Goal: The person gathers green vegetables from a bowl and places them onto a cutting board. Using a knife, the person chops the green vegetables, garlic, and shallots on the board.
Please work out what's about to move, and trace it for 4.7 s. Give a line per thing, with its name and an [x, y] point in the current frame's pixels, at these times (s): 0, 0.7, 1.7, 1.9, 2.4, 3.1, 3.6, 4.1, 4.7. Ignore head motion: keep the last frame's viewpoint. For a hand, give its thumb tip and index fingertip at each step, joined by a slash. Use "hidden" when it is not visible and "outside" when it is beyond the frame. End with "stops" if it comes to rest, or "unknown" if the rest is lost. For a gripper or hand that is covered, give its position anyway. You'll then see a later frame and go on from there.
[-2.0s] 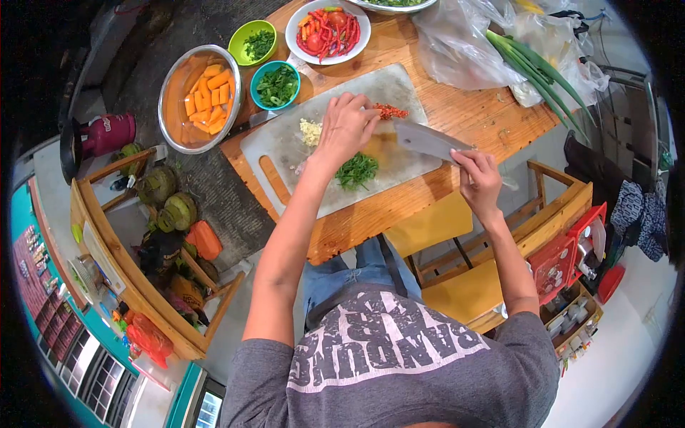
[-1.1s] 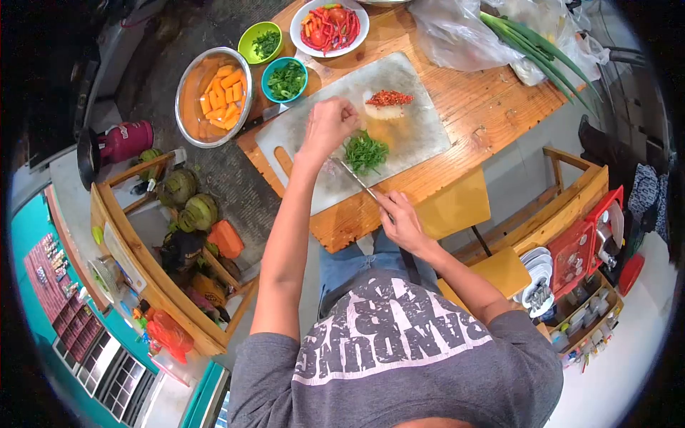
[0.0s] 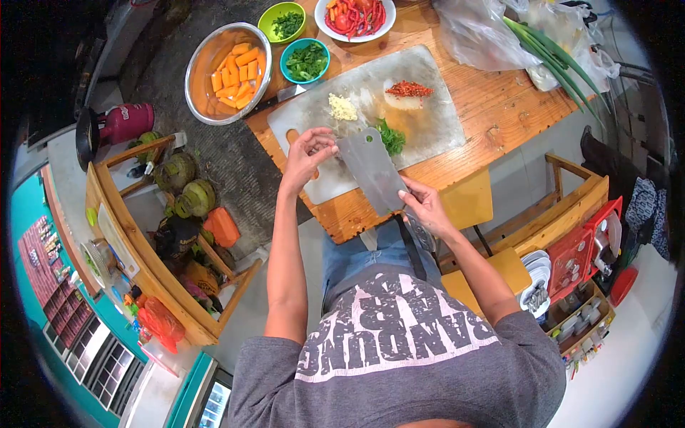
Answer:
steel cleaver: [377, 177] [379, 179] [381, 173] [388, 172] [395, 176] [434, 131] [438, 153] [420, 154] [427, 123]
left hand: [338, 150]/[331, 132] [334, 149]/[329, 144] [326, 150]/[319, 146] [324, 151]/[318, 144] [324, 159]/[321, 152] [371, 141]/[377, 123] [357, 151]/[360, 133] [345, 156]/[352, 138] [380, 158]/[375, 125]
right hand: [400, 194]/[392, 178] [403, 197]/[395, 181] [399, 196]/[395, 179] [407, 193]/[404, 176] [416, 197]/[410, 179] [463, 154]/[449, 134] [463, 174]/[452, 157] [452, 163]/[436, 153] [455, 145]/[444, 128]

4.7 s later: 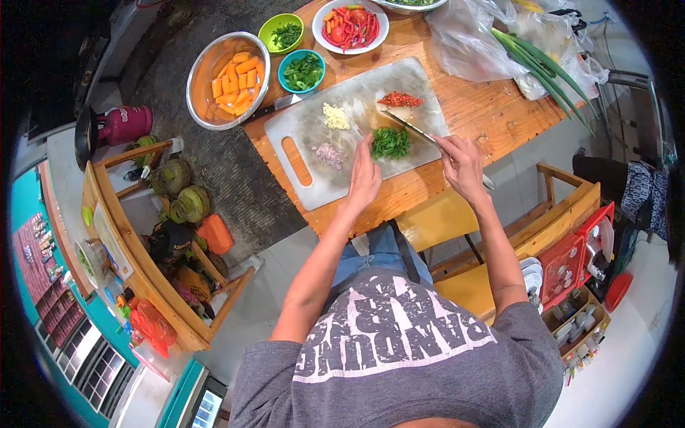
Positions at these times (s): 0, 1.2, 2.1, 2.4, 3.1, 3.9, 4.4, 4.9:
steel cleaver: [417, 132] [405, 146] [402, 156] [397, 149] [402, 157] [400, 148] [390, 150] [391, 150]
pile of chopped green herbs: [391, 142] [413, 160] stops
left hand: [372, 166]/[369, 134] [391, 102]/[398, 76] [399, 96]/[402, 65] [383, 110]/[388, 78] [395, 100]/[418, 77] [408, 89]/[406, 60] [406, 87]/[407, 56] [415, 87]/[406, 58]
right hand: [445, 152]/[434, 136] [409, 165]/[414, 144] [414, 181]/[424, 173] [405, 189]/[415, 172] [404, 181]/[413, 180] [407, 179]/[414, 177] [392, 184]/[401, 179] [391, 182]/[402, 177]

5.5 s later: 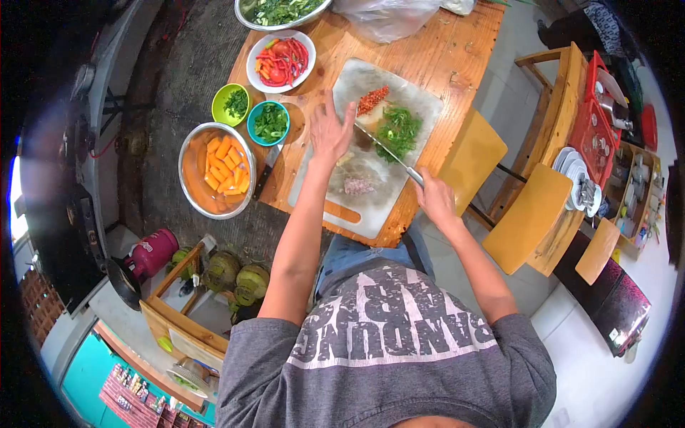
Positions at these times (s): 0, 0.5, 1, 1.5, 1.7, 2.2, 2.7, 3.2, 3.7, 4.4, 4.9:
steel cleaver: [385, 149] [407, 160] [397, 162] [401, 162] [393, 166] [396, 165] [390, 170] [392, 162] [404, 153] [406, 139] [404, 145]
left hand: [353, 105]/[325, 90] [381, 90]/[351, 68] [377, 101]/[350, 75] [385, 92]/[357, 64] [375, 97]/[348, 71] [377, 89]/[347, 66] [379, 92]/[350, 68] [366, 92]/[332, 73] unknown
right hand: [414, 182]/[420, 174] [423, 180]/[433, 175] [419, 190]/[427, 184] [419, 186]/[428, 183] [415, 199]/[422, 192] [420, 191]/[426, 185] [413, 203]/[418, 195] [423, 196]/[428, 188] [442, 172]/[441, 169] [448, 146]/[449, 144] [446, 154]/[446, 152]

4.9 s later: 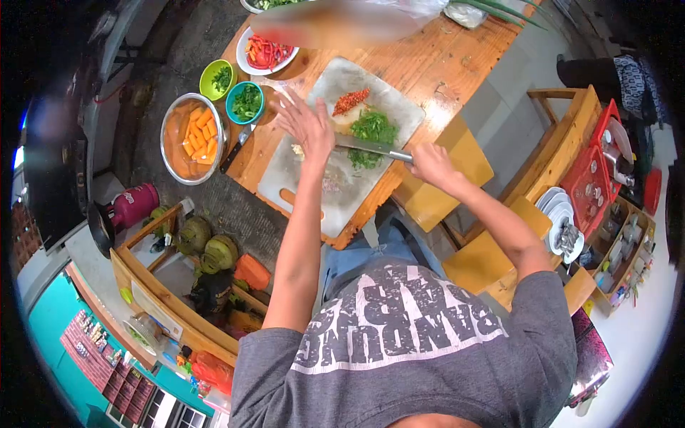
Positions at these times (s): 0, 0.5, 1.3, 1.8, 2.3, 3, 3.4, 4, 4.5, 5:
steel cleaver: [369, 147] [372, 156] [360, 166] [361, 155] [361, 159] [352, 172] [354, 170] [363, 148] [359, 150] [364, 143]
right hand: [411, 164]/[413, 162] [400, 179]/[404, 178] [388, 191]/[394, 189] [394, 184]/[399, 182] [389, 190]/[394, 189] [374, 202]/[380, 201] [376, 203]/[382, 199] [397, 169]/[403, 168] [392, 178]/[398, 174] [404, 162]/[407, 157]

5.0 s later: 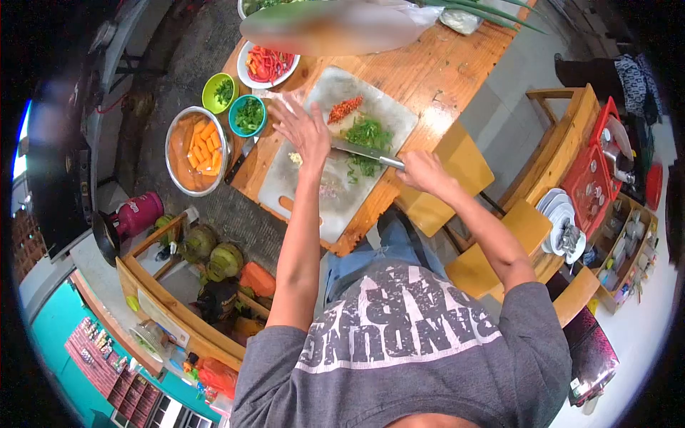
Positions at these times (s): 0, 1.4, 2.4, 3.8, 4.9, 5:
steel cleaver: [365, 153] [367, 131] [364, 140] [373, 133] [381, 139] [376, 145]
left hand: [313, 101]/[280, 93] [320, 124]/[291, 117] [317, 137]/[289, 130] [331, 124]/[307, 106] [351, 149]/[331, 124] [347, 147]/[329, 122]
right hand: [404, 170]/[407, 166] [414, 124]/[416, 115] [408, 125]/[410, 115] [423, 150]/[423, 144] [430, 148]/[433, 140] [425, 164]/[427, 159]

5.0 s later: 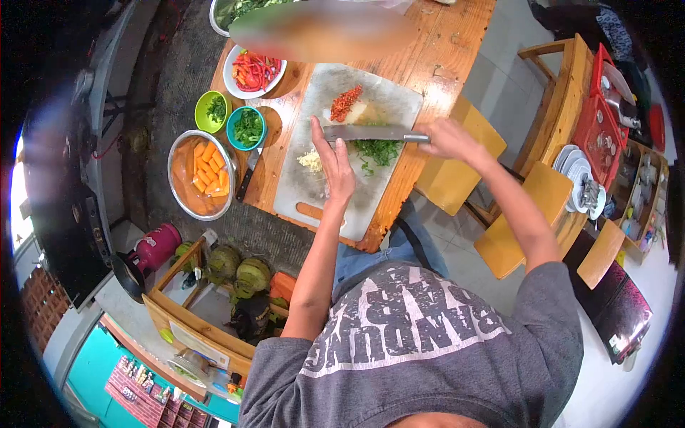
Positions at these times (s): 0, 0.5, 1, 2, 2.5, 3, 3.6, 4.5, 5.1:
steel cleaver: [370, 134] [389, 140] [408, 136] [376, 160] [376, 143] [353, 153] [351, 152] [362, 169] [349, 161]
pile of chopped green herbs: [376, 150] [376, 150] [381, 146] [377, 144] [342, 149] stops
left hand: [337, 140]/[314, 119] [365, 120]/[362, 94] [411, 86]/[416, 81] [336, 135]/[339, 121] [326, 124]/[312, 103] [305, 112]/[288, 106] [300, 111]/[278, 104] [317, 129]/[285, 125] [292, 122]/[271, 120]
right hand: [424, 142]/[425, 137] [416, 175]/[423, 170] [409, 168]/[415, 177] [404, 186]/[414, 173] [408, 156]/[414, 149] [395, 174]/[401, 165] [388, 169]/[391, 161] [396, 184]/[400, 175] [381, 172]/[393, 161]

